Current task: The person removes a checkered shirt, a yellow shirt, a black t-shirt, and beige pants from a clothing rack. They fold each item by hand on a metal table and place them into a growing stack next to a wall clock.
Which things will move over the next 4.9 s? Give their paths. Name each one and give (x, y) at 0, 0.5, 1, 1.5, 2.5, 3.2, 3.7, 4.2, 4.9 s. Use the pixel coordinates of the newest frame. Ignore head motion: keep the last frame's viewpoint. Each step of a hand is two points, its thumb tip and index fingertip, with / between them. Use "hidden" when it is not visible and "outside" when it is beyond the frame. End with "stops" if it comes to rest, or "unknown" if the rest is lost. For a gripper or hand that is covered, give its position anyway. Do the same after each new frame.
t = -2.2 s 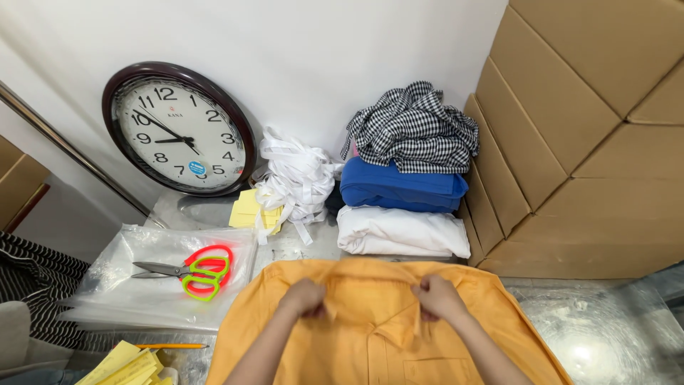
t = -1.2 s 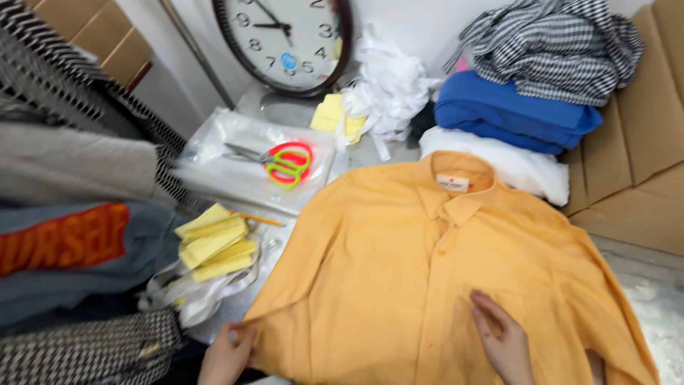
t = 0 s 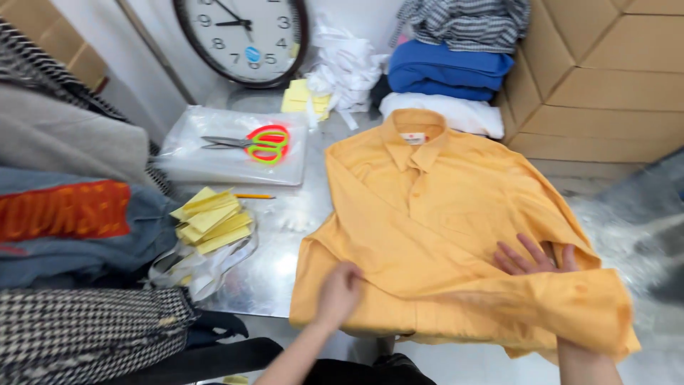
yellow button-up shirt: (438, 235) (433, 240) (427, 246) (412, 243) (419, 236) (421, 240) (431, 230) (420, 235) (418, 248)
left hand: (353, 279)/(360, 275) (328, 226)/(320, 227) (312, 213)/(305, 199) (312, 173)/(316, 176) (335, 154)/(338, 150) (378, 228)/(364, 196) (412, 232)/(432, 243) (428, 273)/(413, 244) (275, 348)/(294, 337)
right hand: (571, 245)/(522, 235) (492, 323)/(503, 316) (507, 303)/(507, 312) (510, 339)/(521, 349) (520, 326)/(532, 343) (627, 339)/(646, 372) (481, 278)/(469, 277) (510, 272)/(510, 283) (529, 253)/(510, 284)

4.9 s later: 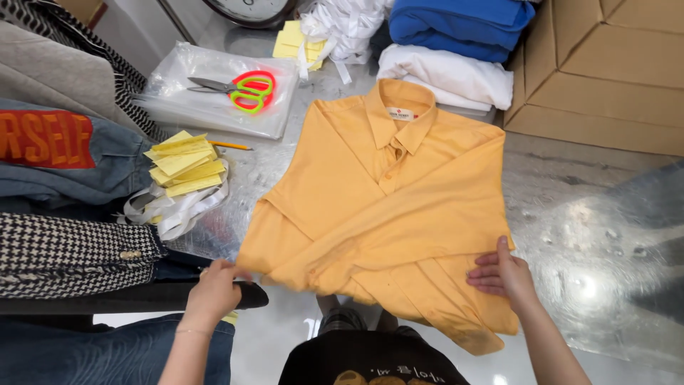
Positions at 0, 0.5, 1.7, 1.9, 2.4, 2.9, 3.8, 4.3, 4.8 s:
yellow button-up shirt: (385, 214) (392, 211) (382, 226) (385, 218) (386, 225) (389, 229) stops
left hand: (228, 289)/(251, 281) (297, 152)/(287, 144) (311, 176)/(320, 160) (312, 158)/(313, 154) (300, 190)/(305, 183) (309, 173)/(314, 164) (311, 184)/(313, 164) (304, 196)/(304, 184) (302, 191)/(306, 178)
right hand: (502, 234)/(477, 263) (520, 185)/(527, 181) (488, 219)/(477, 198) (509, 190)/(490, 184) (485, 212)/(482, 204) (482, 198)/(477, 179) (471, 211)/(464, 181) (464, 236)/(481, 230) (485, 213)/(474, 181)

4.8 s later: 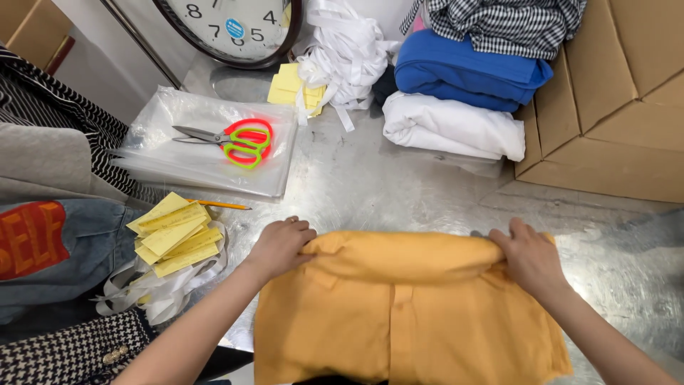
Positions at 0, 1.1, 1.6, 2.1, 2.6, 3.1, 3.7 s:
yellow button-up shirt: (406, 299) (401, 316) (402, 306) (389, 325) (406, 304) (431, 307) (517, 281)
left hand: (309, 259)/(312, 242) (296, 273)/(322, 258) (308, 308)/(323, 238) (270, 332)/(292, 305) (314, 314)/(294, 281) (372, 293)/(329, 289) (488, 327)/(506, 275)
right hand: (505, 271)/(490, 237) (489, 314)/(486, 276) (513, 301)/(503, 288) (480, 378)/(494, 372) (494, 318)/(496, 261) (438, 294)/(409, 286) (467, 298)/(446, 297)

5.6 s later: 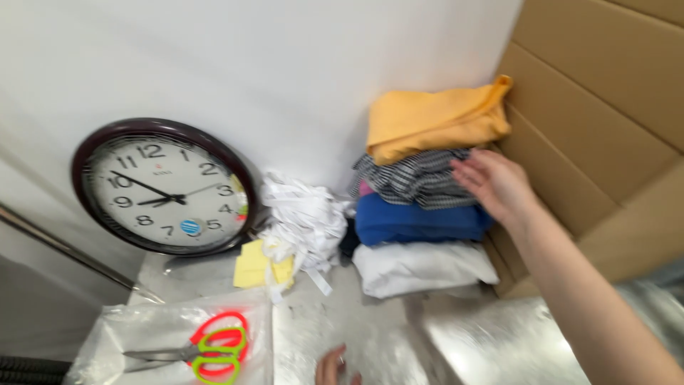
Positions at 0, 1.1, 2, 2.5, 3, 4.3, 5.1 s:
left hand: (357, 377)/(344, 347) outside outside outside unknown
right hand: (472, 155)/(475, 154) outside outside outside outside unknown

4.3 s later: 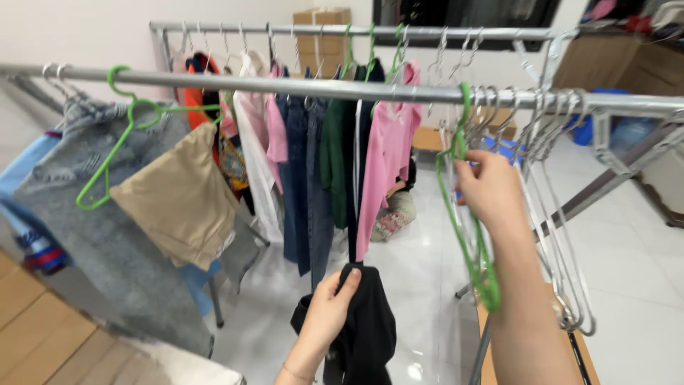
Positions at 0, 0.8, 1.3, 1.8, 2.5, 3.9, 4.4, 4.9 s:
black Supreme t-shirt: (361, 326) outside outside hidden hidden hidden hidden outside
left hand: (357, 269)/(362, 287) outside outside unknown
right hand: (460, 163)/(459, 158) outside outside outside unknown

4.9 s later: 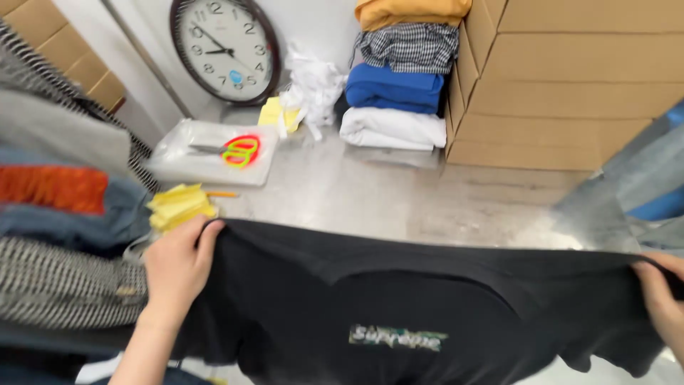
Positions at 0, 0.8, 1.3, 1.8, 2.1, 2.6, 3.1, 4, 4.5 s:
black Supreme t-shirt: (401, 321) (397, 242) (399, 259) (401, 255) (399, 254) (393, 244) (391, 245) (402, 262) (405, 256)
left hand: (218, 224)/(210, 240) (307, 179)/(297, 171) (269, 324)/(252, 324) (268, 304)/(257, 314) (278, 302)/(266, 298) (249, 243)/(247, 253) (261, 230)/(261, 229) (331, 223)/(325, 202) (333, 221)/(326, 201)
right hand: (643, 260)/(633, 255) (489, 188)/(504, 194) (522, 335)/(550, 334) (534, 320)/(553, 329) (439, 276)/(446, 254) (397, 230)/(397, 213) (397, 230)/(397, 213) (545, 257)/(592, 262) (585, 256)/(593, 271)

